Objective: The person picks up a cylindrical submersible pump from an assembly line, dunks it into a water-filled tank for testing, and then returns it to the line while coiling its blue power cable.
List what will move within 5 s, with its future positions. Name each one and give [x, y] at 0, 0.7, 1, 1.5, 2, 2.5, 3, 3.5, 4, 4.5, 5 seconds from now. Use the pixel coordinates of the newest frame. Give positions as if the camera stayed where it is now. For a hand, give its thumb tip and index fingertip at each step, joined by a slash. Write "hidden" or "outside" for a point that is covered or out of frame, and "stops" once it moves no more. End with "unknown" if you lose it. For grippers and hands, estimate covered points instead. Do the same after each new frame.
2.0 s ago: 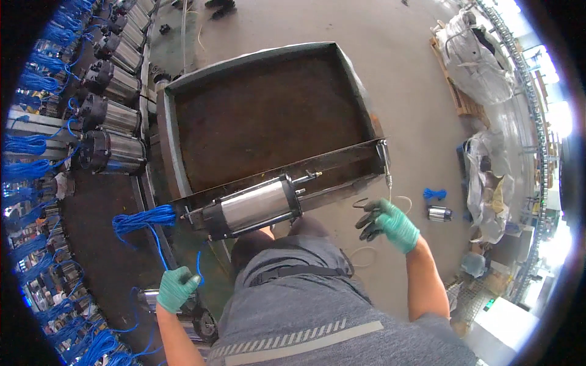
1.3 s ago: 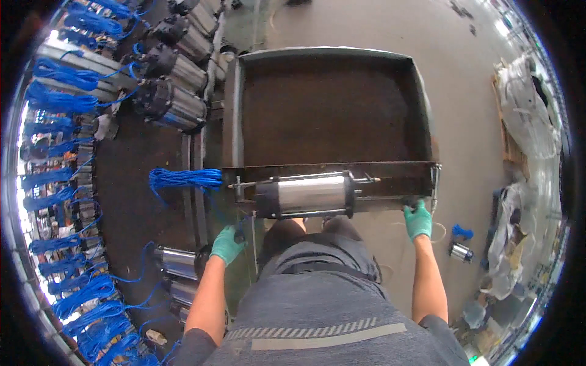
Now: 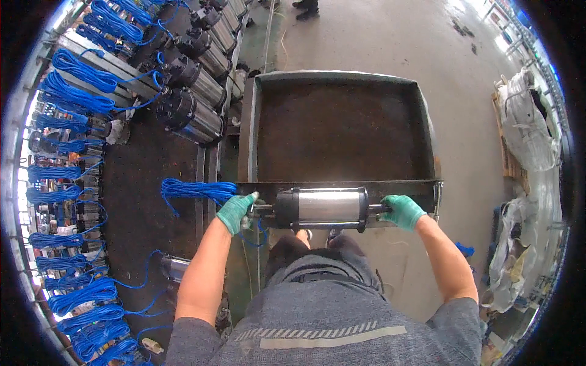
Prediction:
steel cylindrical submersible pump: [322, 208] [311, 199] [312, 199] [314, 198] [310, 198] [323, 209] [325, 207] [326, 208] [327, 208] [327, 207] [316, 208]
left hand: [256, 192]/[259, 203] [245, 197]/[244, 198] [248, 193]/[249, 194] [249, 208]/[255, 200] [253, 210]/[254, 195] [262, 218]/[258, 197] [259, 196]/[259, 190] [258, 199]/[261, 196] [246, 196]/[252, 203] [241, 200]/[245, 199] [235, 214]/[238, 212]
right hand: [382, 216]/[384, 206] [368, 201]/[368, 199] [360, 199]/[366, 209] [366, 195]/[361, 189] [367, 209]/[364, 189] [380, 212]/[382, 207] [383, 200]/[379, 200] [384, 201]/[380, 196] [384, 201]/[380, 196] [388, 201]/[382, 192] [375, 211]/[374, 200]

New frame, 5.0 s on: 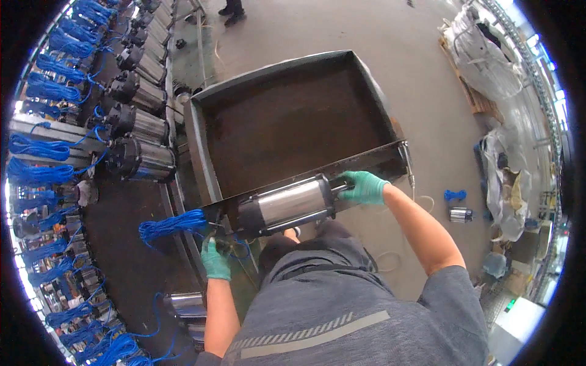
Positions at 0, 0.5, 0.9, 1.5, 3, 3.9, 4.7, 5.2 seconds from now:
steel cylindrical submersible pump: [287, 205] [276, 207] [277, 206] [284, 206] [208, 237] [187, 246] [181, 263] [175, 267]
coiled blue power cable: [173, 225] [173, 225] [173, 225] [174, 224] [77, 352] [68, 319] [75, 314] [73, 312]
left hand: [211, 237]/[213, 234] [230, 245]/[231, 242] [193, 242]/[193, 241] [178, 206]/[186, 215] unknown
right hand: [342, 192]/[337, 181] [346, 193]/[339, 189] [345, 184]/[340, 181] [406, 164]/[408, 161] [228, 226]/[231, 235] [201, 228]/[211, 234] [209, 243]/[221, 235] [320, 193]/[326, 194]

